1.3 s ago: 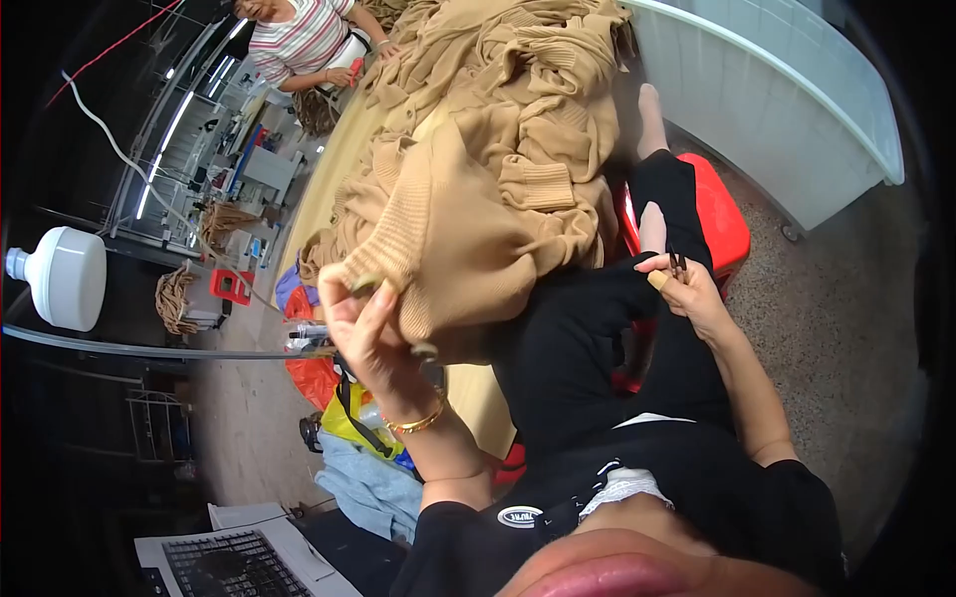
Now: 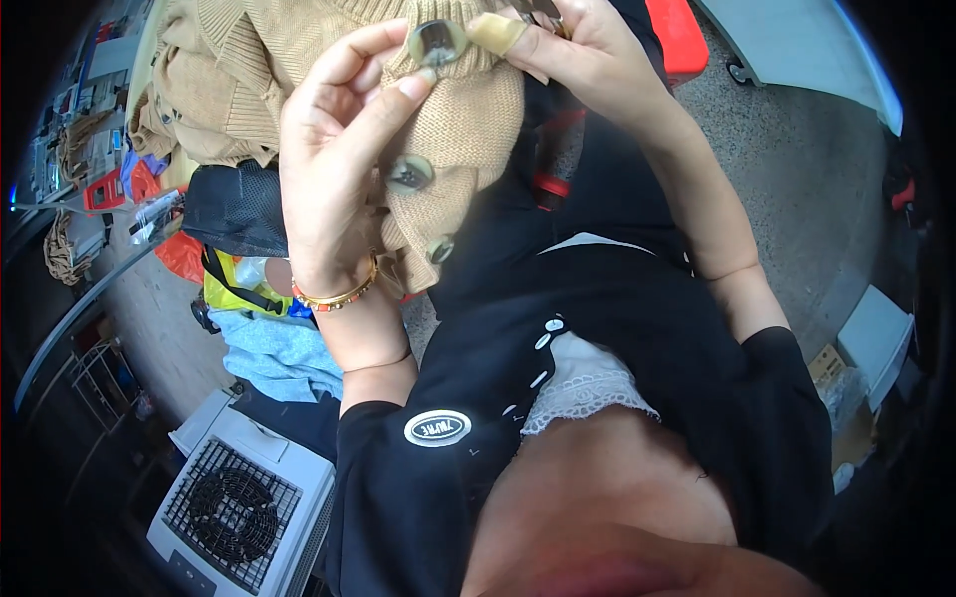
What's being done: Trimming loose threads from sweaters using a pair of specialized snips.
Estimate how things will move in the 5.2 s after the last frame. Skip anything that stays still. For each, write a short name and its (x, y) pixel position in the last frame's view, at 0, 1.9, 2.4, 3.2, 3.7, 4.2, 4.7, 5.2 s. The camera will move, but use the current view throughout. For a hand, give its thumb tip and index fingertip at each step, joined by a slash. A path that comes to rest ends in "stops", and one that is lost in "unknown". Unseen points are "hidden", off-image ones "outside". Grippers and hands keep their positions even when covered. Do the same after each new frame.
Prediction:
tan knit sweater with buttons: (441, 127) (432, 89) (347, 65) (421, 112) (432, 126) (435, 125) (429, 131) (423, 134)
metal thread snips: (541, 12) outside outside (494, 19) (440, 46) (446, 45) (450, 53) (447, 46)
left hand: (421, 82)/(409, 23) (438, 79)/(421, 57) (460, 78)/(462, 48) (347, 47)/(344, 38) (361, 48)/(356, 41) (388, 55)/(366, 45) (371, 74)/(333, 45) (384, 98)/(315, 47)
right hand: (481, 30)/outside outside/(491, 16) (499, 6)/(482, 26) (505, 46)/(462, 2) (458, 66)/(437, 18) (464, 61)/(430, 14) (444, 61)/(418, 20) (445, 62)/(425, 28)

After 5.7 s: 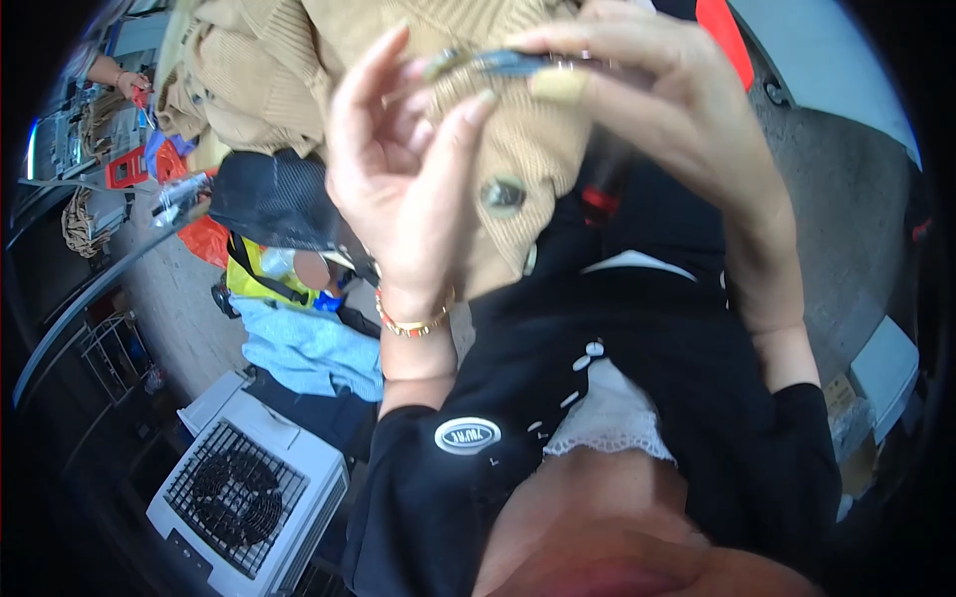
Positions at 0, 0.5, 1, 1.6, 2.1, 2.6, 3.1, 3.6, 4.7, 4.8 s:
tan knit sweater with buttons: (500, 142) (508, 140) (484, 164) (475, 163) (471, 152) (458, 148) (466, 149) (468, 146) (451, 158) (452, 160)
metal thread snips: (541, 63) (544, 62) hidden hidden (587, 42) (527, 39) (540, 34) (535, 32) (480, 75) (472, 79)
left hand: (487, 108)/(391, 35) (494, 109)/(412, 29) (413, 151)/(367, 117) (416, 198)/(381, 172) (405, 150)/(442, 109) (406, 144)/(395, 119) (403, 145)/(390, 119) (395, 145)/(390, 123) (390, 125)/(374, 119) (390, 126)/(380, 116)
right hand: (556, 89)/(521, 47) (546, 77)/(520, 37) (532, 70)/(508, 25) (537, 63)/(510, 25) (532, 51)/(518, 18) (533, 54)/(511, 17) (532, 50)/(521, 18) (529, 50)/(518, 18) (486, 97)/(457, 38) (475, 105)/(441, 50)

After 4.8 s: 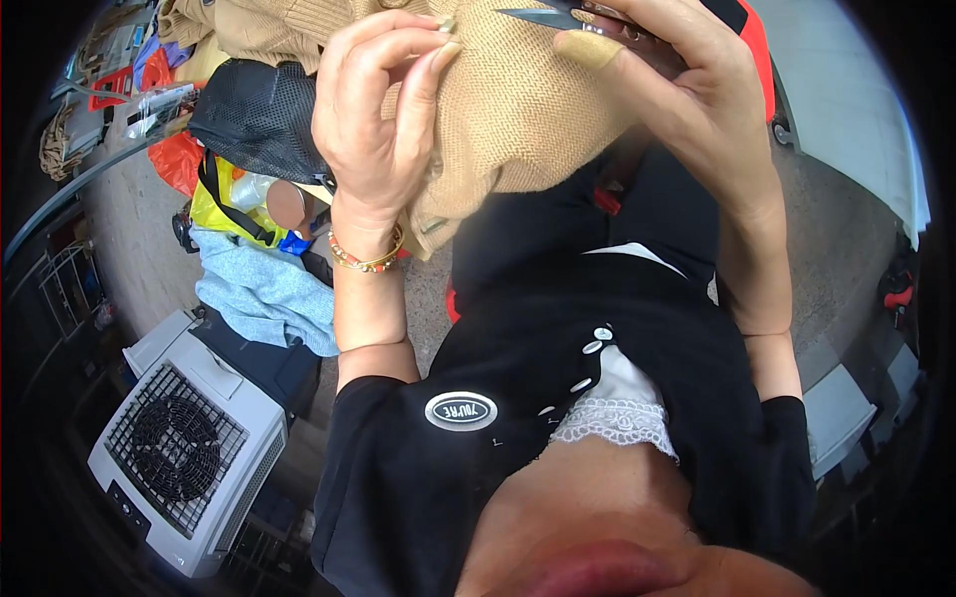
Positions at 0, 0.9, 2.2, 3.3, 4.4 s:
metal thread snips: (575, 21) (586, 20) (456, 5) (483, 10) outside
left hand: (443, 48)/(439, 32) (449, 51)/(460, 29) (408, 37)/(407, 18) (403, 25)/(399, 10) (366, 29)/(367, 14)
right hand: (570, 47)/outside (577, 44)/outside (491, 13)/outside (500, 17)/outside (514, 3)/outside

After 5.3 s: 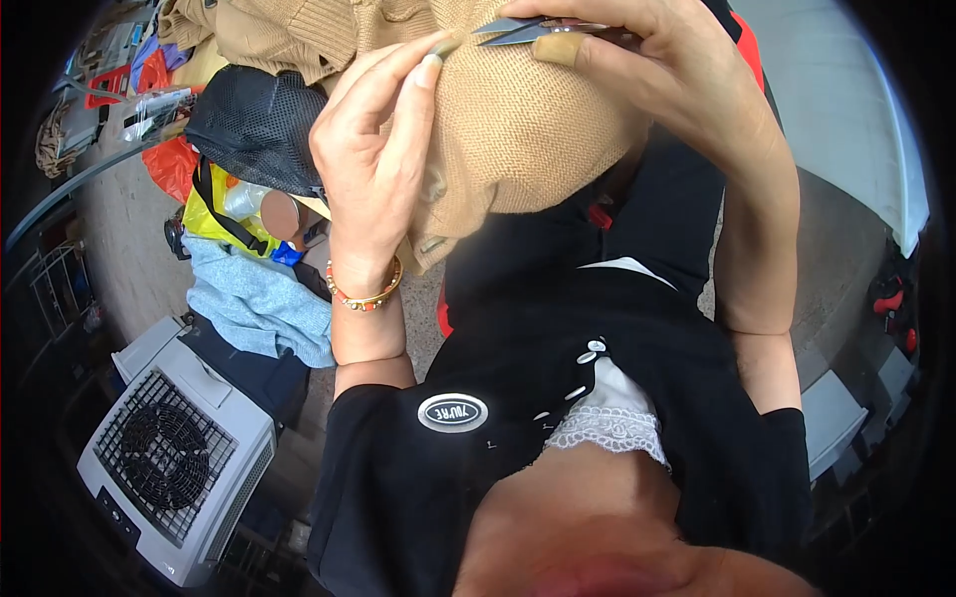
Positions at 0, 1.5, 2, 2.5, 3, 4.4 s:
tan knit sweater with buttons: (515, 119) (507, 129) (519, 137) (527, 99) (529, 107) (524, 110)
metal thread snips: (545, 30) (628, 25) (649, 46) (650, 82) (649, 125) (591, 66)
left hand: (435, 70)/(443, 36) (366, 117)/(389, 93) (426, 154)/(429, 115) (459, 105)/(442, 72) (490, 105)/(485, 87) (477, 48)/(457, 26)
right hand: (569, 57)/outside (537, 39)/outside (591, 51)/(579, 19) (661, 8)/outside (655, 152)/(645, 81) (622, 103)/(616, 48)

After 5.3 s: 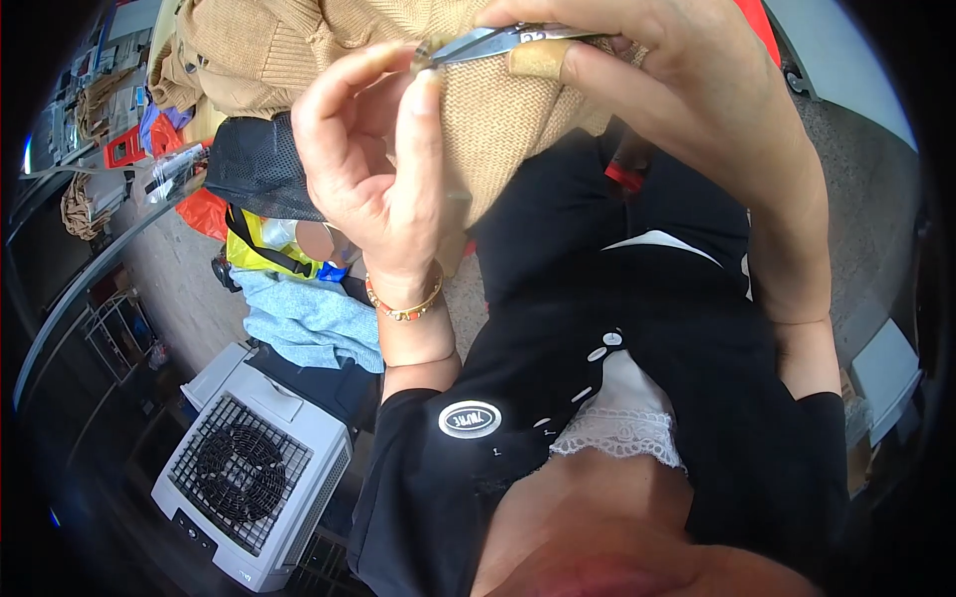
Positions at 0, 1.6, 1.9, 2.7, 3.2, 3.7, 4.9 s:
tan knit sweater with buttons: (485, 112) (475, 132) (488, 130) (500, 47) (484, 59) (476, 76) (480, 70)
metal thread snips: (515, 37) (618, 27) (617, 27) outside (609, 62) (564, 40) (534, 3)
left hand: (424, 83)/(374, 50) (382, 182)/(388, 164) (452, 206)/(439, 183) (489, 97)/(448, 61) (465, 56)/(456, 47) (424, 15)/(405, 11) (433, 21)/(400, 10)
right hand: (540, 54)/(510, 12) (549, 65)/outside (548, 54)/(560, 26) outside (613, 93)/(590, 22) (590, 74)/outside (563, 12)/outside

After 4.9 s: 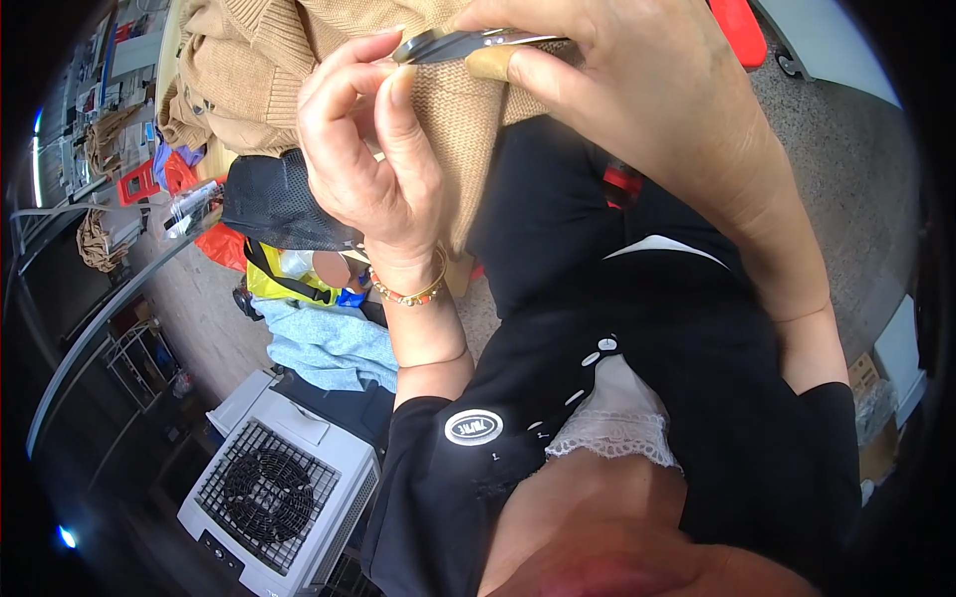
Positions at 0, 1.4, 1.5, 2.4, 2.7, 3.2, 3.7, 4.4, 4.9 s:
tan knit sweater with buttons: (456, 104) (461, 107) (460, 111) (466, 152) (451, 180) (425, 181) (418, 187) stops
metal thread snips: (485, 42) (491, 36) (492, 36) (527, 79) (505, 170) (538, 123) (499, 142) (524, 178) (516, 205)
left hand: (407, 65)/(377, 58) (391, 62)/(346, 35) (382, 70)/(336, 45) (425, 184)/(415, 168) (406, 198)/(395, 193) (364, 191)/(330, 177) (364, 215)/(330, 198) (405, 223)/(353, 206) (417, 256)/(356, 237)
right hand: (513, 45)/outside (511, 40)/(481, 3) (500, 36)/outside (529, 127)/(500, 56) (529, 187)/(464, 159) (548, 164)/(510, 99) (531, 176)/(474, 99) (549, 203)/(500, 142) (565, 205)/(523, 156)

